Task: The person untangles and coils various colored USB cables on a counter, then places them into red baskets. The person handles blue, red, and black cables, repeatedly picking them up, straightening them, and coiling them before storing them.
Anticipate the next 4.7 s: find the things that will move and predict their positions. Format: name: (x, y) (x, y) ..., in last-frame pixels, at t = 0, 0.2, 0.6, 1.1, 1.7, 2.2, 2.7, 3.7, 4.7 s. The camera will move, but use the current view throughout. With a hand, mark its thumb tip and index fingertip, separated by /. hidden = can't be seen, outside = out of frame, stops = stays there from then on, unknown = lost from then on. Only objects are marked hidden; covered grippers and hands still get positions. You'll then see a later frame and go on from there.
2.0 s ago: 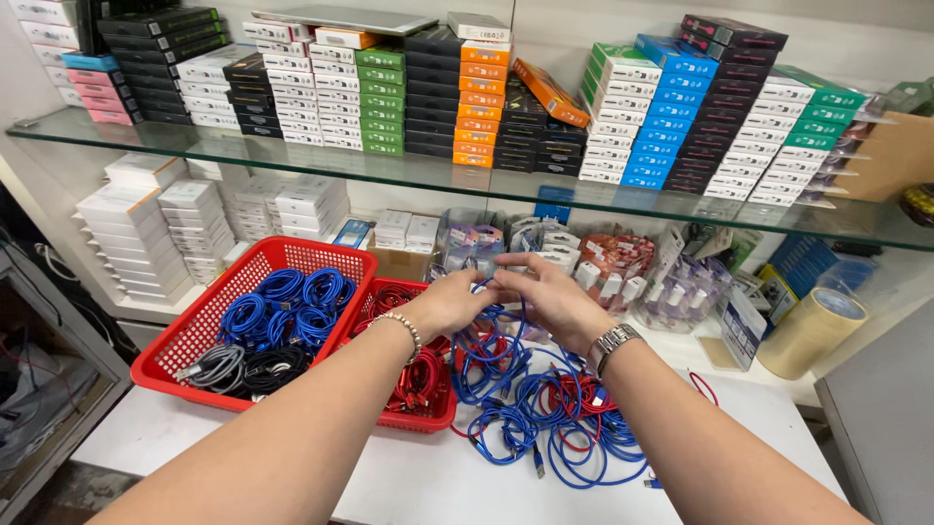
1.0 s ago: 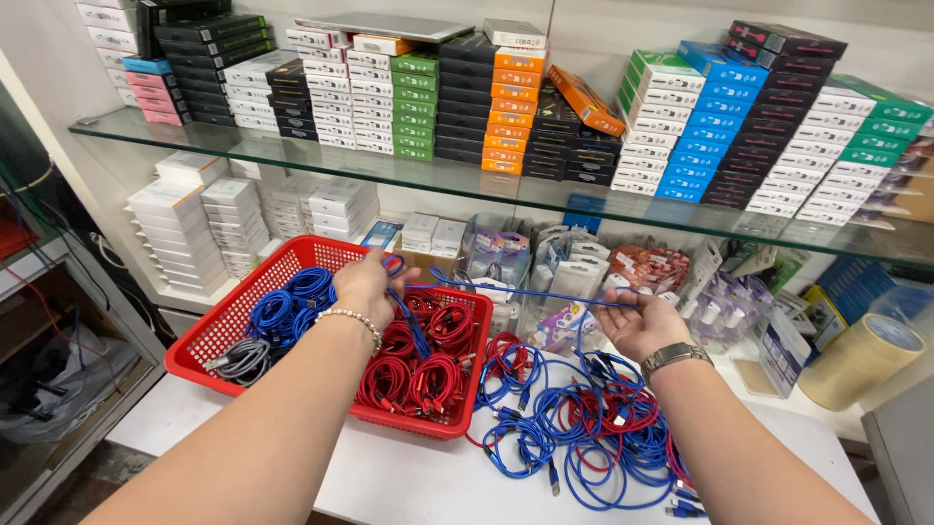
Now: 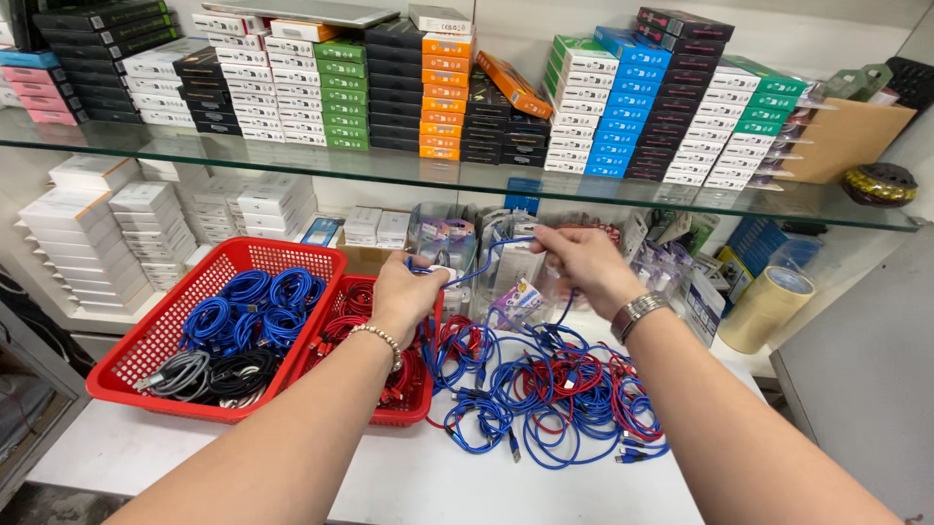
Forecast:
blue braided USB cable: (485, 262) (505, 259) (518, 250) (573, 279) (563, 293) (594, 289) (554, 282) (536, 245) (530, 270)
left hand: (446, 278)/(425, 269) (414, 266)/(399, 261) (543, 256)/(534, 256) (559, 300)/(575, 313) (499, 240)/(515, 246) (532, 260)/(541, 272) (493, 285)/(494, 297) (432, 188)/(443, 208) (519, 268)/(517, 285)
right hand: (542, 234)/(536, 255) (599, 225)/(598, 250) (526, 305)/(515, 294) (613, 245)/(602, 252) (609, 338)/(617, 367) (656, 295)/(645, 306) (625, 253)/(637, 274) (641, 289)/(637, 319) (551, 275)/(546, 284)

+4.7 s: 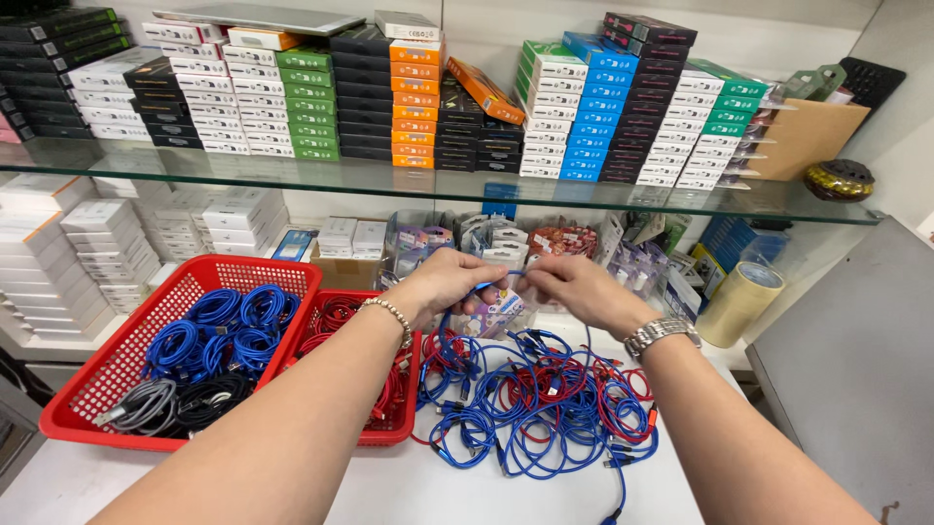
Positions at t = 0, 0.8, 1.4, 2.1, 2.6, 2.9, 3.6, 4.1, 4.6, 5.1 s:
blue braided USB cable: (511, 274) (471, 224) (492, 259) (498, 261) (513, 279) (506, 241) (446, 296) (438, 301) (524, 261) (481, 282)
left hand: (500, 273)/(499, 290) (442, 165)/(466, 164) (469, 270)/(473, 289) (505, 212)/(521, 223) (519, 264)/(520, 291) (500, 189)/(515, 193) (381, 199)/(391, 200) (408, 221)/(411, 226) (534, 222)/(538, 241) (493, 267)/(481, 268)
right hand: (533, 279)/(527, 288) (491, 277)/(469, 277) (524, 250)/(511, 263) (481, 312)/(459, 331) (550, 267)/(544, 279) (526, 272)/(505, 283) (524, 325)/(523, 351) (524, 321)/(512, 344) (583, 273)/(571, 283) (475, 333)/(471, 345)

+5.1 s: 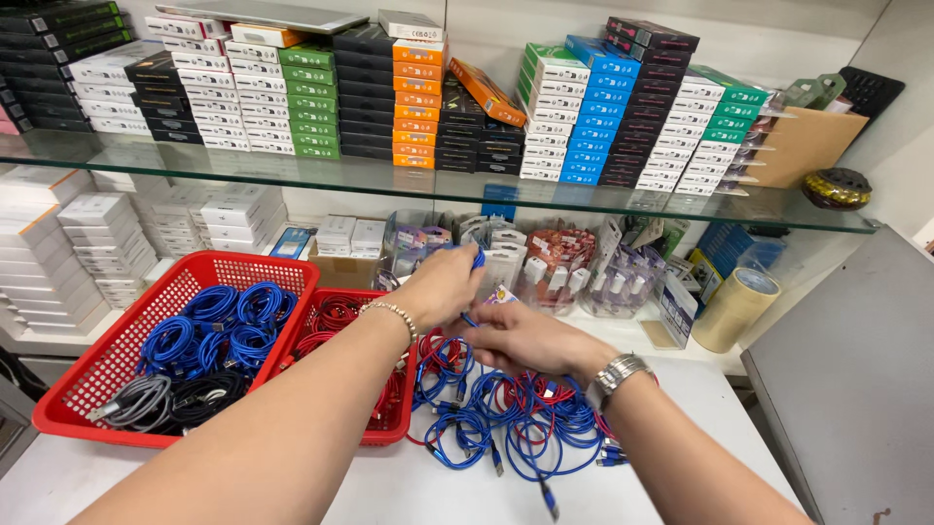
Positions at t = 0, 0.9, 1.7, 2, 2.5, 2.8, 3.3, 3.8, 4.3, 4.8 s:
blue braided USB cable: (473, 284) (492, 298) (519, 300) (568, 281) (507, 266) (510, 298) (542, 301) (521, 287) (487, 306) (332, 310)
left hand: (485, 269)/(473, 270) (475, 294)/(461, 312) (537, 283)/(526, 313) (569, 230)/(576, 259) (512, 231)/(524, 245) (528, 252)/(538, 281) (552, 274)/(548, 286) (515, 280)/(504, 271) (470, 296)/(469, 287) (306, 311)/(298, 307)
right hand: (466, 336)/(462, 348) (608, 291)/(616, 308) (578, 289)/(571, 309) (593, 283)/(581, 291) (519, 299)/(502, 306) (518, 288)/(530, 294) (553, 285)/(551, 285) (533, 293)/(529, 290) (519, 312)/(502, 314) (364, 311)/(358, 305)

